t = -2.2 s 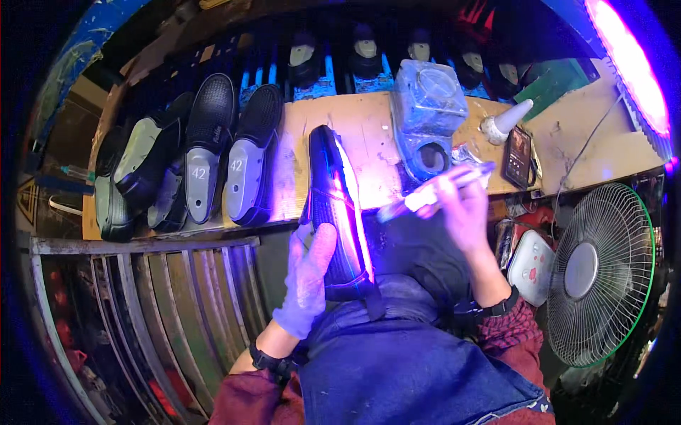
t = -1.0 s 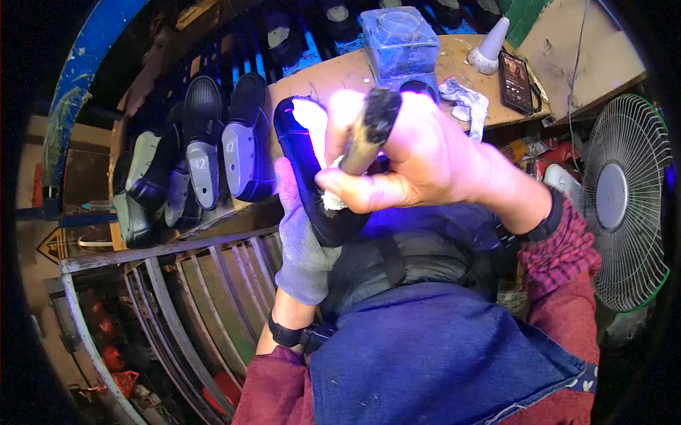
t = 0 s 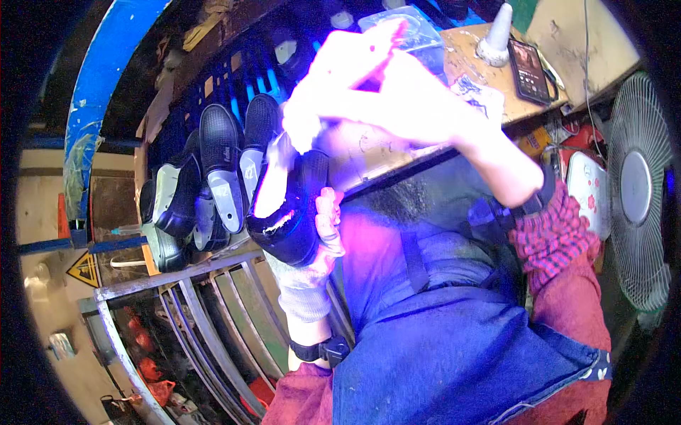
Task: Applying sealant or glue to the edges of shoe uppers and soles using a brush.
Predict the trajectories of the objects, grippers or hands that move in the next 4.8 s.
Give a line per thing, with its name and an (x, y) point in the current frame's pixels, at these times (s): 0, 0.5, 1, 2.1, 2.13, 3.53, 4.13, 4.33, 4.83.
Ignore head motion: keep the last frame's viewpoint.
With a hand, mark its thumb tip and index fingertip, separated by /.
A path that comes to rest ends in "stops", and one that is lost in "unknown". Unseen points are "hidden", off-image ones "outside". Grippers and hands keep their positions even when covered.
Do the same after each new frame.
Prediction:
glue brush with wrapped handle: (330, 93) (341, 135) (445, 73) (451, 87) (449, 90) (346, 130) (344, 134) (372, 147) (432, 206)
black slip-on shoe on last: (287, 202) (283, 204) (226, 96) (234, 81) stops
black slip-on shoe on last: (257, 138) (257, 138) (257, 138) (277, 141) (283, 138) (353, 223) (355, 224) (354, 220) (341, 213)
left hand: (318, 197)/(305, 176) (322, 207)/(304, 180) (218, 69)/(243, 67) (306, 153)/(276, 113) (314, 156)/(288, 111) (354, 241)/(329, 213) (352, 236)/(326, 208) (346, 224)/(320, 201) (324, 198)/(294, 178)
right hand: (314, 126)/(313, 118) (328, 166)/(319, 143) (446, 76)/(442, 63) (445, 90)/(442, 81) (443, 92)/(439, 81) (331, 121)/(342, 124) (329, 129)/(339, 131) (355, 138)/(366, 142) (391, 221)/(407, 204)

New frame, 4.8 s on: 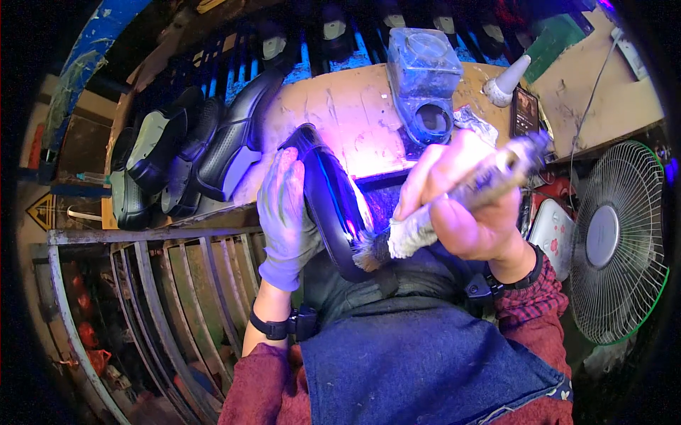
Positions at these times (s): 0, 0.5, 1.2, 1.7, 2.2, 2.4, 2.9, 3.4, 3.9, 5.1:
glue brush with wrapped handle: (452, 204) (443, 138) (392, 127) (456, 117) (382, 153) (337, 92) (367, 171) (349, 227) (352, 123) (438, 136)
black slip-on shoe on last: (332, 204) (309, 180) (327, 197) (317, 198) (331, 195) (331, 195) (331, 198) (297, 191) (278, 199) (267, 129)
left hand: (317, 186)/(295, 157) (343, 245)/(320, 162) (332, 227)/(337, 183) (269, 205)/(319, 178) (304, 201)/(339, 193) (305, 202)/(337, 196) (301, 197)/(347, 182) (349, 203)/(350, 178) (318, 183)/(309, 153) (232, 108)/(270, 100)
right hand: (412, 210)/(429, 198) (423, 133)/(432, 124) (373, 126)/(382, 133) (448, 113)/(456, 115) (376, 143)/(383, 149) (325, 84)/(341, 91) (348, 177)/(365, 174) (337, 267)/(342, 236) (344, 144)/(338, 120) (457, 111)/(451, 117)

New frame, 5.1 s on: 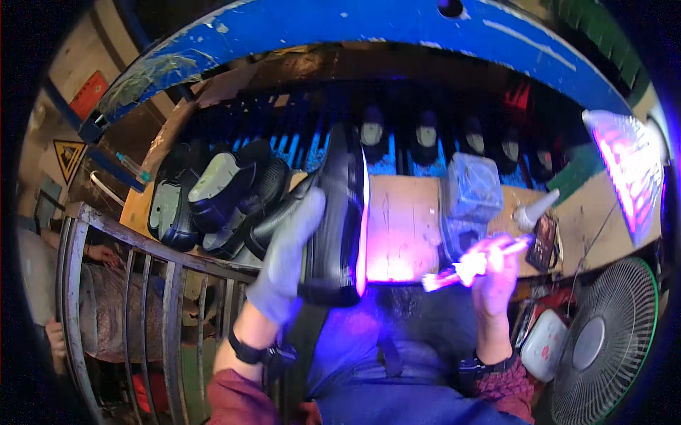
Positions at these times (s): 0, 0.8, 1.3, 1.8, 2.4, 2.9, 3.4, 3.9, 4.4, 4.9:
glue brush with wrapped handle: (476, 263) (502, 247) (499, 240) (478, 242) (495, 229) (498, 239) (395, 212) (376, 195) (405, 266) (455, 326)
black slip-on shoe on last: (338, 218) (322, 131) (340, 134) stops
black slip-on shoe on last: (279, 218) (279, 218) (299, 192) (332, 209) (338, 210) (360, 261) (356, 299) (351, 297) (355, 302) (359, 293)
left hand: (321, 195)/(353, 198) (341, 95)/(331, 74) (303, 235)/(282, 189) (369, 251)/(377, 180) (343, 239)/(342, 172) (356, 273)/(347, 233) (352, 313)/(347, 282) (354, 324)/(347, 287) (353, 308)/(351, 288) (343, 275)/(347, 266)
right hand: (495, 247)/(489, 249) (519, 231)/(514, 236) (497, 237)/(495, 235) (476, 243)/(476, 233) (495, 227)/(493, 222) (499, 236)/(498, 233) (389, 204)/(392, 207) (369, 187)/(377, 195) (397, 256)/(403, 260) (428, 333)/(439, 324)

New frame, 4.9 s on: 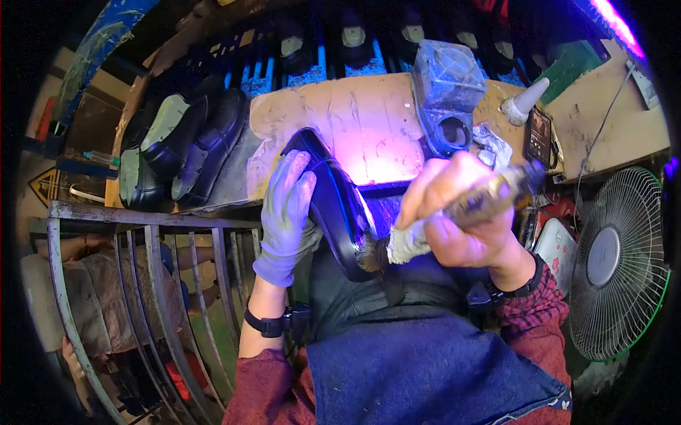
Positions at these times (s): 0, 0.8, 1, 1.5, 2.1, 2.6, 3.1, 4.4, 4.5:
glue brush with wrapped handle: (447, 218) (417, 101) (416, 136) (490, 124) (409, 170) (386, 158) (383, 202) (481, 125) (480, 123)
black slip-on shoe on last: (332, 204) (354, 212) (349, 213) (331, 207) (347, 197) (346, 198) (324, 186) (266, 52) (263, 53)
left hand: (314, 190)/(311, 175) (359, 274)/(348, 189) (351, 265)/(358, 194) (282, 191)/(335, 176) (321, 200)/(339, 196) (323, 197)/(345, 194) (303, 165)/(351, 141) (289, 33)/(264, 35) (288, 30)/(260, 28)
right hand: (412, 231)/(426, 217) (406, 85)/(413, 93) (402, 128)/(411, 137) (483, 113)/(485, 120) (407, 156)/(408, 158) (371, 153)/(386, 159) (357, 237)/(377, 212) (478, 124)/(484, 111) (482, 126)/(487, 113)

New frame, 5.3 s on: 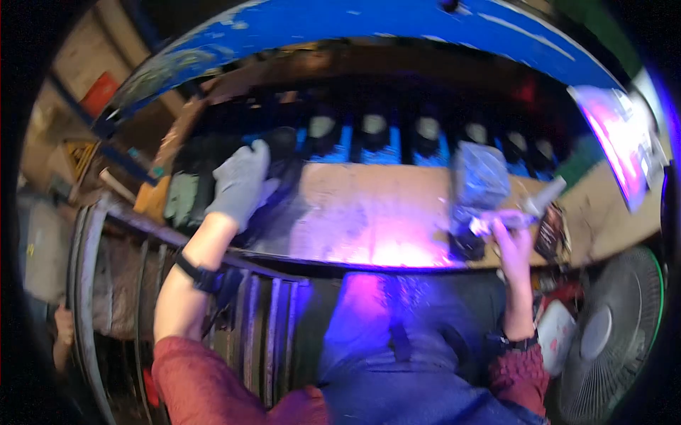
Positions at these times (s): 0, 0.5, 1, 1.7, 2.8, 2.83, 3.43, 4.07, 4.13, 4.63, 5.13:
glue brush with wrapped handle: (495, 223) (495, 228) (492, 232) (400, 217) (440, 274) (444, 277) (483, 295) (452, 250) (449, 254) (504, 228) (446, 264)
black slip-on shoe on last: (250, 170) (358, 206) (361, 172) (362, 291) (372, 292) (371, 291) (362, 264) (378, 286) (378, 283) (373, 272) (373, 269)
left hand: (272, 184)/(257, 148) (360, 226)/(360, 177) (375, 187)/(328, 135) (369, 315)/(353, 278) (357, 281)/(353, 259) (353, 274)/(354, 257) (377, 294)/(361, 238) (383, 326)/(391, 273) (380, 318)/(390, 275) (332, 266)/(365, 254) (352, 279)/(378, 276)
right hand: (493, 222)/(493, 217) (489, 228)/(491, 220) (488, 233)/(491, 226) (395, 209)/(399, 215) (422, 273)/(429, 275) (423, 276)/(432, 277) (459, 309)/(479, 286) (440, 250)/(445, 242) (440, 255)/(445, 246) (496, 223)/(499, 224) (446, 254)/(449, 257)

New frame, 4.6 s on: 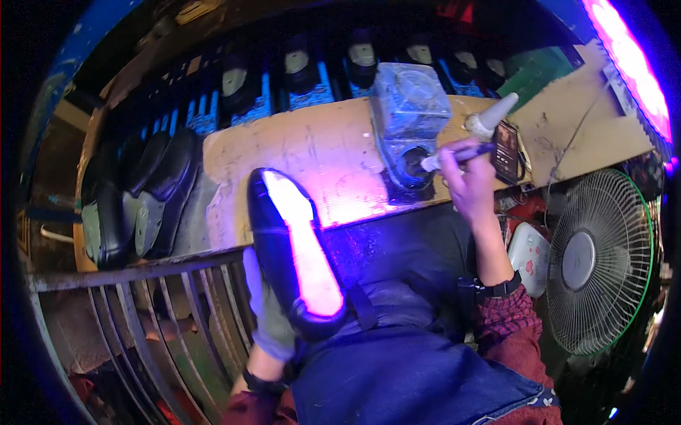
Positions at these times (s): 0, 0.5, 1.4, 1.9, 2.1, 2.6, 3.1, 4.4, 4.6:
glue brush with wrapped handle: (452, 157) (386, 219) (345, 240) (322, 331) (352, 250) (415, 173) (448, 148) (425, 163) (456, 167)
black slip-on shoe on last: (296, 253) (290, 249) (314, 265) (299, 340) (282, 305) (217, 216) (207, 86) (163, 100) (163, 100)
black slip-on shoe on last: (168, 193) (168, 193) (168, 193) (168, 193) (168, 193) (168, 193) (168, 193) (186, 193) (209, 153)
left hand: (251, 255)/(285, 229) (281, 262)/(311, 247) (276, 246)/(321, 228) (305, 283)/(285, 248) (296, 266)/(276, 232) (194, 201)/(219, 174) (228, 66)/(202, 66) (206, 228)/(167, 160) (263, 193)/(158, 143)
right hand: (440, 153)/(445, 154) (383, 207)/(388, 209) (324, 263)/(342, 249) (339, 365)/(318, 320) (333, 276)/(317, 234) (408, 173)/(405, 156) (456, 150)/(458, 137) (421, 168)/(417, 151) (453, 167)/(451, 163)

